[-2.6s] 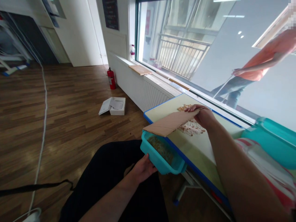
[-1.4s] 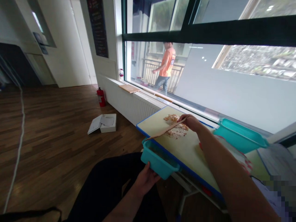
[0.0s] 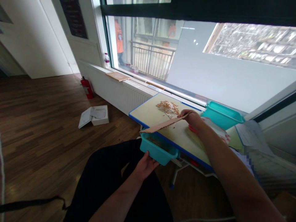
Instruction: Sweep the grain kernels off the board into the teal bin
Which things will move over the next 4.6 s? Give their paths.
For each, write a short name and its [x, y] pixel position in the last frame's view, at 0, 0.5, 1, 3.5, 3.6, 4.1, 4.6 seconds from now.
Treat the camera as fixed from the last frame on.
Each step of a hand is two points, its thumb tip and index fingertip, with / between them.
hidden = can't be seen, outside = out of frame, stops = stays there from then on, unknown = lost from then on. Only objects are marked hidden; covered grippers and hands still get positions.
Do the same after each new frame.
brown cardboard strip: [164, 125] [165, 131] [167, 134] hidden [236, 163] [213, 149] [207, 144]
teal plastic bin: [159, 149] [160, 151] [162, 152] [168, 157] [167, 155] [164, 155] [165, 155]
left hand: [148, 150]/[154, 147] [152, 154]/[155, 150] [152, 154]/[155, 151] [157, 160]/[161, 156] [157, 160]/[161, 155] [155, 159]/[159, 153] [155, 158]/[158, 151]
right hand: [183, 118]/[181, 117] [189, 124]/[185, 122] [192, 126]/[187, 124] unknown

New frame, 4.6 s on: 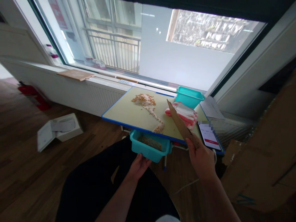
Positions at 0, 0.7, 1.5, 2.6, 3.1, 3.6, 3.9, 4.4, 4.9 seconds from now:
brown cardboard strip: [181, 125] [175, 123] [169, 122] [159, 121] [155, 122] [132, 83] [122, 106] [133, 110] [137, 114]
teal plastic bin: [150, 146] [148, 144] [154, 146] [147, 142] [146, 142] [142, 141] [139, 140] [140, 140] [142, 141]
left hand: [142, 152]/[144, 145] [141, 151]/[143, 145] [145, 153]/[147, 149] [138, 150]/[140, 146] [138, 150]/[140, 145] [134, 149]/[136, 144] [132, 149]/[135, 144] [133, 148]/[136, 143] [135, 149]/[137, 145]
right hand: [188, 140]/[188, 133] [180, 137]/[181, 131] [173, 134]/[177, 130] [162, 135]/[166, 132] [158, 136]/[163, 132] [151, 102]/[152, 96] [135, 98]/[136, 96] [143, 103]/[145, 101] [149, 106]/[150, 105]

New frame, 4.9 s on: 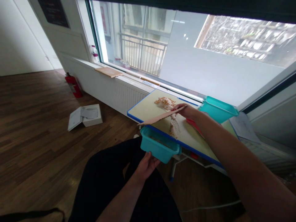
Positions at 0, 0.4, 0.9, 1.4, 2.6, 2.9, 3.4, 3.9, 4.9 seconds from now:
brown cardboard strip: [160, 117] [163, 121] [167, 124] [170, 129] [177, 142] [180, 146] [189, 140] [232, 151] [200, 149]
teal plastic bin: [160, 145] [159, 146] [165, 149] [170, 153] [177, 159] [177, 159] [176, 157] [172, 154] [166, 150]
left hand: [151, 151]/[153, 147] [151, 151]/[154, 147] [156, 154]/[158, 149] [159, 157]/[162, 153] [165, 161]/[167, 156] [166, 161]/[168, 157] [165, 161]/[167, 156] [162, 159]/[165, 153] [157, 156]/[159, 152]
right hand: [175, 111]/[175, 110] [178, 115]/[179, 113] [182, 118]/[183, 117] [184, 123]/[186, 122] [195, 135]/[197, 133] [198, 137]/[201, 136] [212, 132]/[215, 135] [244, 170]/[241, 164] [206, 171]/[207, 165]

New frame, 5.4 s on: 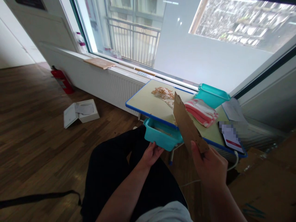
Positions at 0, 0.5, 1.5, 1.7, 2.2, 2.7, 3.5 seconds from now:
brown cardboard strip: [187, 125] [180, 123] [167, 111] [138, 84] [132, 95] [142, 100] [156, 114]
teal plastic bin: [163, 134] [160, 133] [157, 131] [156, 131] [150, 128] [147, 128] [157, 133]
left hand: [155, 141]/[157, 138] [153, 140]/[155, 137] [149, 138]/[150, 133] [149, 137]/[150, 133] [143, 136]/[144, 133] [141, 135]/[143, 131] [150, 138]/[151, 134]
right hand: [192, 143]/[194, 138] [186, 140]/[187, 135] [178, 124]/[177, 116] [157, 95]/[155, 88] [148, 91]/[146, 89] [156, 93]/[155, 91] [173, 102]/[172, 101]

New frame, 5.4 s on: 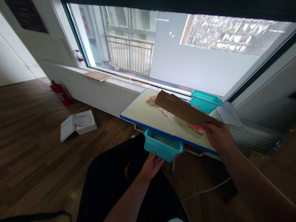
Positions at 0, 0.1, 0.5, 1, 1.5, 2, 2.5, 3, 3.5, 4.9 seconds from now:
brown cardboard strip: [187, 112] [191, 112] [192, 119] [186, 122] [185, 127] [178, 128] [170, 127] [163, 125] [160, 126] [147, 98]
teal plastic bin: [163, 146] [162, 146] [164, 147] [162, 146] [163, 146] [160, 144] [158, 143] [155, 142] [152, 140] [148, 138]
left hand: [155, 151]/[157, 145] [155, 151]/[156, 145] [155, 153]/[157, 146] [154, 152]/[156, 146] [154, 151]/[156, 146] [152, 150]/[153, 145] [150, 150]/[151, 146] [148, 149]/[149, 143] [146, 148]/[146, 142] [141, 146]/[142, 141]
right hand: [202, 123]/[201, 119] [207, 127]/[207, 124] [204, 132]/[204, 131] [199, 135]/[198, 130] [197, 141]/[196, 134] [190, 143]/[190, 136] [180, 142]/[181, 134] [172, 141]/[172, 134] [169, 142]/[168, 135] [162, 110]/[162, 104]

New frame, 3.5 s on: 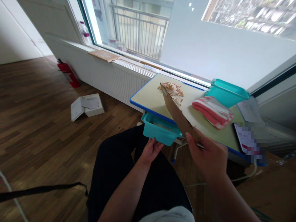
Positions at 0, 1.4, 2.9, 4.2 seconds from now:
brown cardboard strip: [178, 116] [164, 82] [164, 109] [168, 113]
right hand: [188, 134]/[187, 127] [180, 98]/[181, 91] [184, 111]/[181, 106] [188, 110]/[187, 108]

